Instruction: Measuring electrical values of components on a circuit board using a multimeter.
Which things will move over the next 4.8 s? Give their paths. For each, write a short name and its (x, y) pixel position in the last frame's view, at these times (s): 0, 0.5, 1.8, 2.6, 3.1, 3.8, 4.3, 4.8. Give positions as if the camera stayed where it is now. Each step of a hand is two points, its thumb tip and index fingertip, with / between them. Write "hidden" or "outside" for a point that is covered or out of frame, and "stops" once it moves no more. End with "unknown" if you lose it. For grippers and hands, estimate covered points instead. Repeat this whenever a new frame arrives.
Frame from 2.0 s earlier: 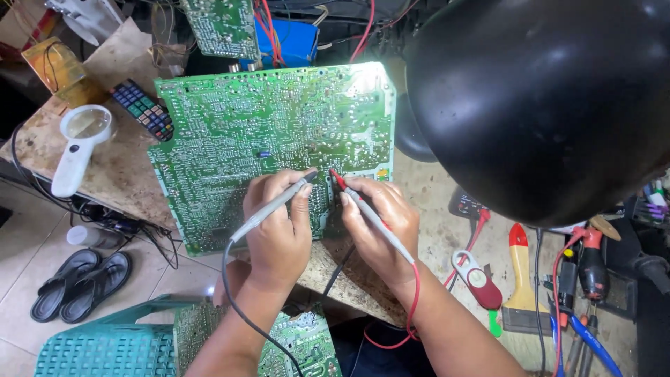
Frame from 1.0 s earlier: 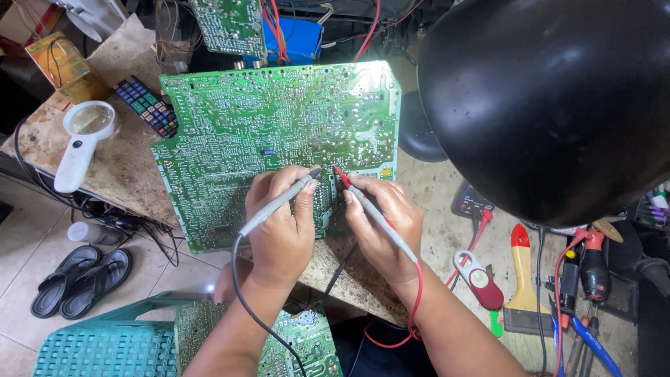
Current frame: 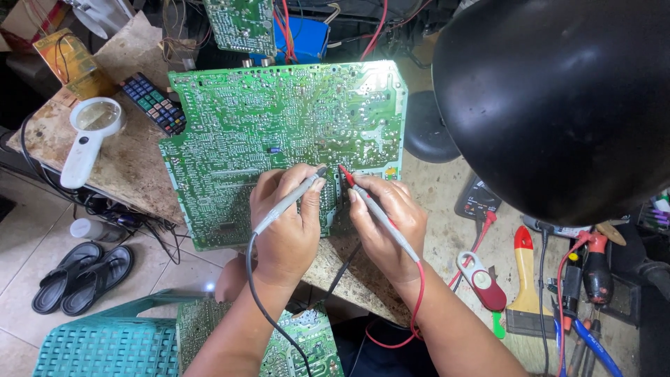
grey multimeter probe with black tip: (289, 199) (286, 200) (284, 199) (284, 189) stops

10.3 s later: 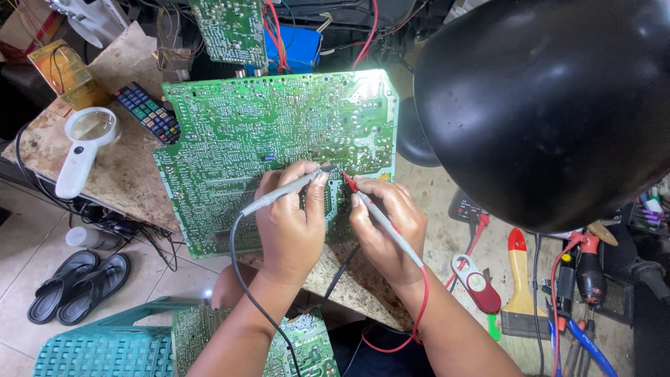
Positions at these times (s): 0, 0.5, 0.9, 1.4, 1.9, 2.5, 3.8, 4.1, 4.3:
grey multimeter probe with black tip: (286, 188) (284, 189) (278, 191) (280, 194) (279, 198) (274, 203) stops
left hand: (322, 176)/(319, 169) (321, 175)/(317, 167) (315, 179)/(314, 175) (315, 180)/(316, 179) (314, 182)/(316, 180) (309, 187)/(312, 182) stops
right hand: (356, 196)/(358, 188) (357, 197)/(359, 190) (350, 202)/(353, 196) (348, 203)/(348, 197) (348, 204)/(348, 196) (345, 203)/(346, 196) (347, 202)/(346, 190) stops

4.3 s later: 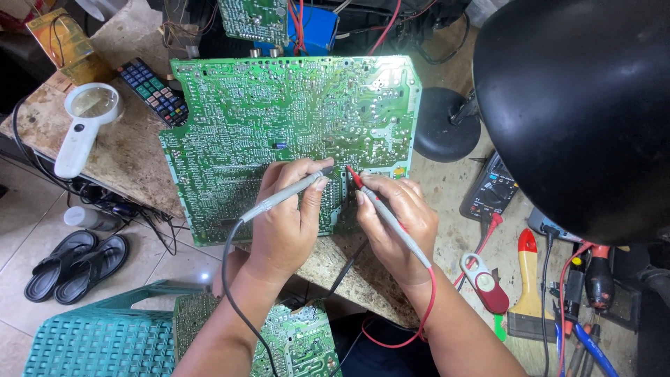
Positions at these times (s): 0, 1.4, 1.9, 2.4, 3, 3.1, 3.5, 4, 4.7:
grey multimeter probe with black tip: (286, 192) (328, 169) (309, 176) (284, 184) (280, 195) (280, 195) (279, 196) (274, 196) (273, 197)
grey multimeter probe with red tip: (389, 218) hidden (399, 198) (391, 218) (385, 226) stops
left hand: (323, 177)/(324, 170) (338, 175)/(342, 180) (319, 182)/(325, 176) (315, 175)/(320, 169) (315, 182)/(318, 176) stops

